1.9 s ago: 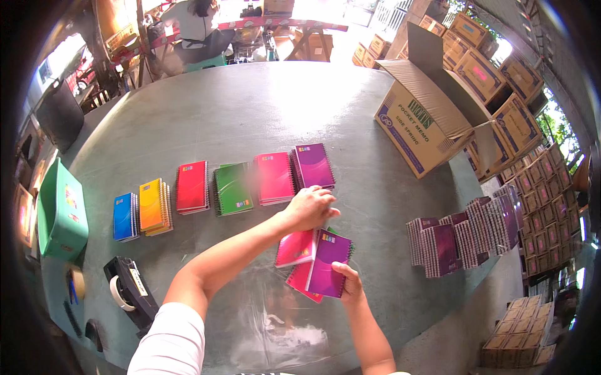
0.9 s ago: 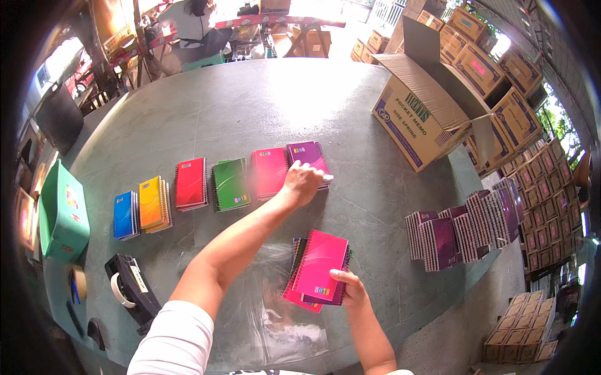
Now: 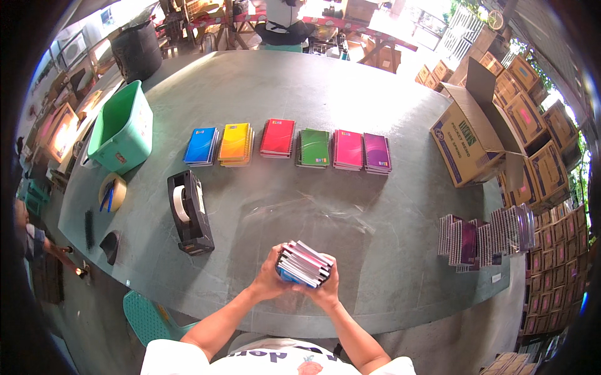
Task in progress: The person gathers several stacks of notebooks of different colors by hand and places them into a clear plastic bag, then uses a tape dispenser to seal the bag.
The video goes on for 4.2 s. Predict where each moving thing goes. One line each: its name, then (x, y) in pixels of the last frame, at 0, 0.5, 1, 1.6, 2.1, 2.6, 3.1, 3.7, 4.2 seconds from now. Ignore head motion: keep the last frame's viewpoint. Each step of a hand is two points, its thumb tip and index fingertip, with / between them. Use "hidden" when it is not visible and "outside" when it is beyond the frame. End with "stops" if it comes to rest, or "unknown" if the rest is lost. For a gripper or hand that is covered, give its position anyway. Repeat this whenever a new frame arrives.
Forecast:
clear plastic wrapping bag: (299, 246) (299, 246) (299, 246) (317, 256) (328, 261) (330, 264) (329, 267) (314, 258) (312, 256)
left hand: (301, 288)/(286, 242) (297, 287)/(289, 255) (304, 292)/(296, 260) (305, 284)/(296, 266) (304, 283)/(295, 265) (306, 277)/(290, 261) (290, 256)/(278, 249) (317, 253)/(313, 223) (324, 261)/(325, 259)
right hand: (296, 299)/(316, 250) (287, 290)/(319, 260) (301, 284)/(316, 260) (345, 263)/(346, 254) (352, 278)/(353, 281) (357, 275)/(360, 274) (344, 271)/(348, 278) (297, 287)/(299, 279) (297, 284)/(297, 274)

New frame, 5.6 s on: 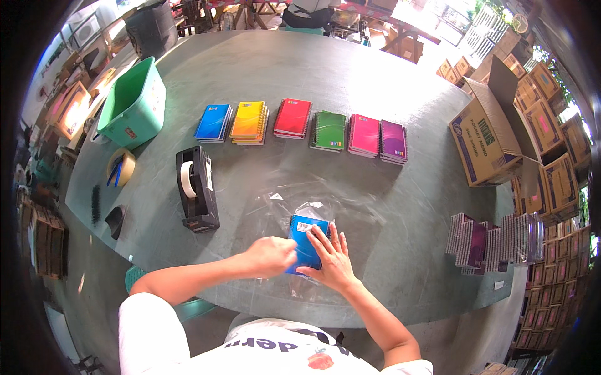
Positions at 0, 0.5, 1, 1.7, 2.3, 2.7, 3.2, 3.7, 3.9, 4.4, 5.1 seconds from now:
stack of multicolored spiral notebooks: (306, 244) (312, 244) (308, 244) (310, 244) (310, 244) (306, 247) (311, 255) (302, 261) (310, 261) (306, 254) (305, 256)
clear plastic wrapping bag: (306, 242) (311, 242) (309, 242) (309, 243) (309, 243) (307, 243) (309, 259) (296, 269) (308, 266) (306, 256) (306, 254)
left hand: (295, 257)/(287, 254) (306, 269)/(301, 260) (306, 267)/(298, 263) (195, 234)/(193, 230) (198, 232)/(193, 232) (319, 245)/(306, 229) (300, 273)/(297, 226) (295, 246)/(292, 229) (277, 270)/(281, 260) (279, 269)/(292, 259) (303, 254)/(303, 240)
right hand: (300, 270)/(310, 232) (319, 222)/(308, 196) (324, 248)/(311, 232) (309, 250)/(315, 248) (310, 263)/(322, 217) (307, 263)/(322, 219) (311, 275)/(328, 240) (321, 294)/(337, 240) (321, 285)/(336, 268) (308, 277)/(310, 269) (309, 257)/(316, 243)

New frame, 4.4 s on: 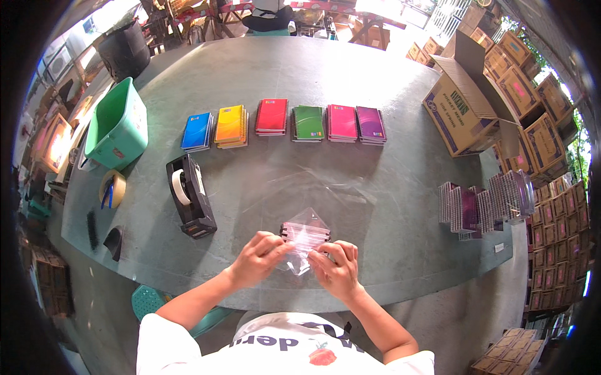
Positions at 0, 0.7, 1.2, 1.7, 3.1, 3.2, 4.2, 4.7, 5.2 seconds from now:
stack of multicolored spiral notebooks: (305, 240) (305, 242) (306, 245) (311, 239) (293, 237) (295, 236) (306, 243) (306, 240) (304, 246)
clear plastic wrapping bag: (305, 241) (305, 239) (306, 245) (310, 242) (290, 241) (293, 239) (309, 247) (310, 239) (303, 251)
left hand: (282, 259)/(292, 246) (302, 239)/(300, 226) (283, 262)/(280, 257) (192, 221)/(195, 227) (325, 277)/(323, 256) (317, 273)/(312, 250) (306, 280)/(318, 254) (298, 279)/(297, 271) (295, 248)/(297, 248)
right hand: (311, 262)/(311, 253) (309, 241)/(313, 227) (319, 266)/(307, 257) (320, 259)/(311, 254) (317, 243)/(305, 193) (322, 246)/(311, 198) (325, 264)/(332, 254) (334, 264)/(337, 253) (319, 260)/(308, 247)

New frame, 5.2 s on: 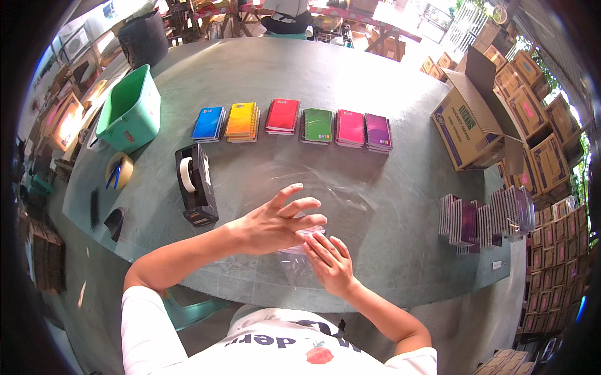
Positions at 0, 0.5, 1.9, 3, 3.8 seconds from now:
left hand: (293, 243)/(295, 243) (294, 226)/(297, 216) (298, 245)/(301, 231) (197, 233)/(197, 240) (294, 257)/(274, 236)
right hand: (316, 258)/(306, 244) (311, 258)/(301, 248) (310, 244)/(309, 232) (300, 255)/(300, 250) (299, 243)/(308, 213)

